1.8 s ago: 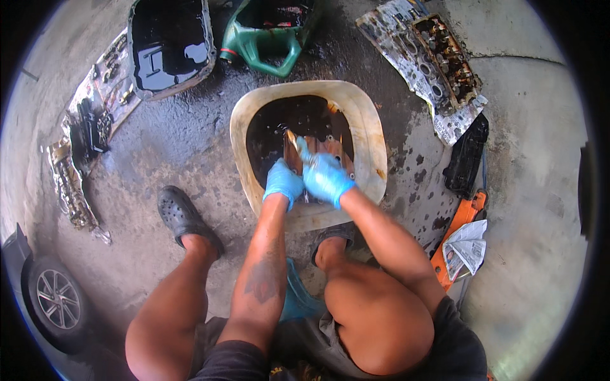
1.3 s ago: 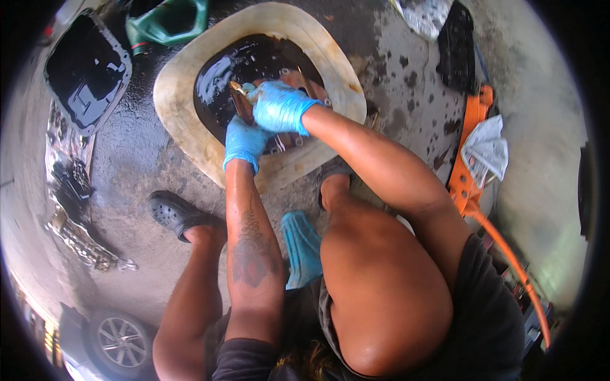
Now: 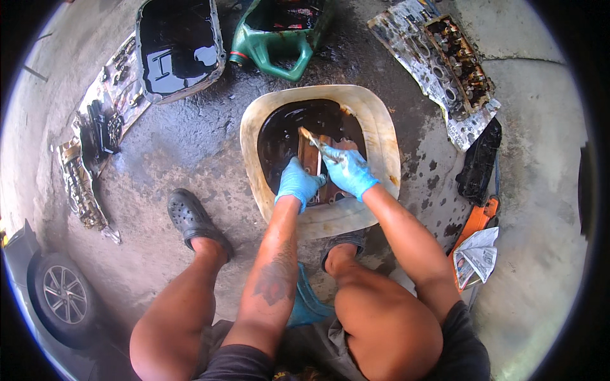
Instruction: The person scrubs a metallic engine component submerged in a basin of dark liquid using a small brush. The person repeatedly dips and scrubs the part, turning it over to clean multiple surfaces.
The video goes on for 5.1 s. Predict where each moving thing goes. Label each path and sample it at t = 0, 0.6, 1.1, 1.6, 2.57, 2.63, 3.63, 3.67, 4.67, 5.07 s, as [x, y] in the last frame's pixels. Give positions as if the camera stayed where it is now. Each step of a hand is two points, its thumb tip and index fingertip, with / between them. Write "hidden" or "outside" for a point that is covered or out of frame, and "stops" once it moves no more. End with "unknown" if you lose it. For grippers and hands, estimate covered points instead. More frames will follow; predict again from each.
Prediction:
brown slotted metal engine plate: [322, 167] [318, 166] [299, 155] [303, 159] [302, 166] [306, 165] [312, 171] [312, 171] [309, 166] [314, 157]
small toothbrush-style brush: [313, 139] [337, 145] [345, 131] [304, 139] [330, 120] [330, 122] [306, 149] [305, 147] [311, 151] [311, 168]
left hand: [317, 182]/[296, 167] [310, 152]/[299, 166] [281, 156]/[284, 151] [280, 163]/[286, 166] [284, 167]/[284, 169] [289, 165]/[288, 167] [295, 165]/[297, 169] [292, 164]/[294, 168] [290, 163]/[287, 167] [295, 161]/[294, 164]
right hand: [319, 163]/[309, 151] [345, 165]/[342, 153] [348, 147]/[346, 141] [313, 160]/[300, 152] [328, 140]/[327, 137] [333, 127]/[332, 124] [326, 160]/[323, 156] [322, 159]/[318, 154] [325, 171]/[321, 161] [326, 180]/[320, 169]

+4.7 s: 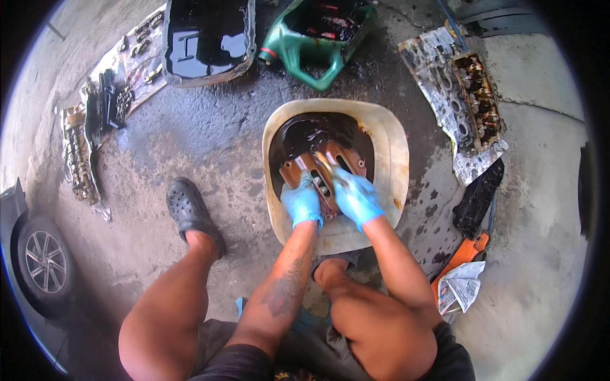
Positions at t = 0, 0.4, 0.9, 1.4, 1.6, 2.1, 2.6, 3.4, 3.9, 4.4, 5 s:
brown slotted metal engine plate: [321, 177] [328, 170] [321, 176] [322, 175] [323, 176] [323, 177] [319, 173] [305, 182] stops
small toothbrush-style brush: [326, 163] [323, 180] [347, 155] [329, 158] [332, 161] [318, 159] [369, 169] [356, 141] [335, 171] stops
left hand: [304, 171]/[299, 174] [310, 170]/[307, 173] [305, 171]/[305, 174] [305, 171]/[304, 173] [308, 172]/[306, 175] [306, 174]/[305, 175] [316, 188]/[315, 183] [296, 178]/[297, 174] [300, 181]/[298, 181] [298, 178]/[296, 178] [289, 176]/[296, 178]
right hand: [336, 186]/[333, 175] [337, 195]/[332, 183] [345, 177]/[344, 161] [345, 173]/[343, 160] [340, 176]/[338, 162] [331, 172]/[327, 163] [348, 185]/[348, 186] [356, 163]/[362, 153] [343, 188]/[339, 182] [348, 186]/[344, 183] [343, 195]/[335, 178]

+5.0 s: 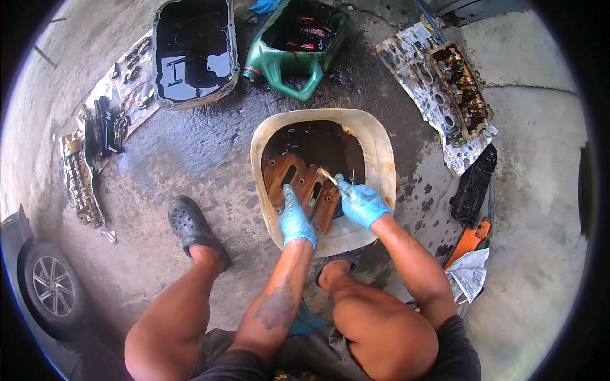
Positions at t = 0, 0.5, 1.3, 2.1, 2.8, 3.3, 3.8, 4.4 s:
small toothbrush-style brush: [329, 177] [325, 172] [313, 169] [297, 164] [284, 178] [288, 177] [291, 172] [294, 191]
left hand: [284, 186]/[292, 187] [299, 189]/[295, 186] [305, 190]/[299, 189] [306, 191]/[299, 190] [302, 190]/[294, 188] stops
right hand: [339, 199]/[329, 183] [333, 197]/[327, 173] [331, 193]/[321, 169] [316, 187]/[308, 159] [306, 188]/[286, 165] [311, 189]/[289, 179] [310, 193]/[294, 186] [317, 197]/[297, 192]

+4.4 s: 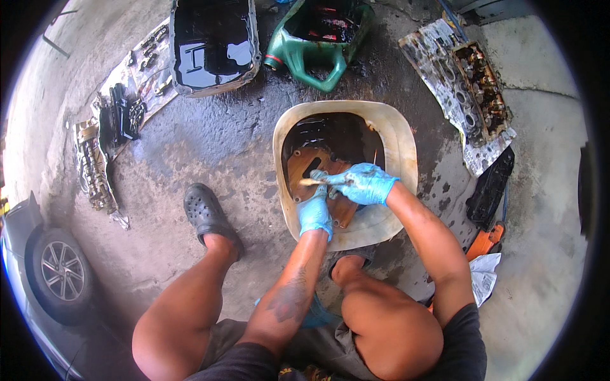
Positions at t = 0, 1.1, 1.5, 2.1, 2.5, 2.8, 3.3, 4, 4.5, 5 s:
brown slotted metal engine plate: [319, 181] [340, 157] [333, 169] [330, 180] [331, 182] [331, 180] [333, 179] [331, 177] [333, 176] [333, 154]
small toothbrush-style brush: [313, 182] [390, 177] [367, 138] [363, 142] [339, 165] [336, 166] [332, 156] [333, 158] [335, 168] [385, 126]
left hand: [322, 186]/[316, 185] [318, 174]/[328, 159] [309, 163]/[312, 156] [306, 180]/[306, 176] [301, 179]/[300, 172] [302, 176]/[310, 180] [308, 176]/[309, 174] [309, 177]/[309, 173] [310, 174]/[309, 167] [334, 159]/[323, 161]
right hand: [336, 189]/[315, 183] [376, 178]/[374, 172] [359, 162]/[358, 160] [367, 156]/[368, 152] [346, 187]/[343, 172] [347, 189]/[343, 170] [346, 178]/[344, 156] [344, 184]/[344, 159] [340, 195]/[345, 170] [394, 149]/[390, 140]

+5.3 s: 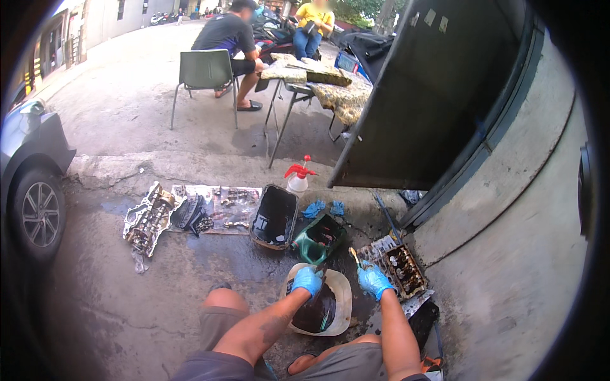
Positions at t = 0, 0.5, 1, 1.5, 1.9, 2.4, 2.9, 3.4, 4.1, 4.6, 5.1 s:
small toothbrush-style brush: [356, 257] [345, 257] [345, 250] [339, 252] stops
left hand: [320, 273]/[314, 275] [316, 262]/[310, 266] stops
right hand: [358, 270]/[358, 270] [340, 269]/[342, 271] [339, 264]/[342, 265] [339, 269]/[337, 269] [338, 267]/[335, 269] [339, 267]/[336, 265] stops

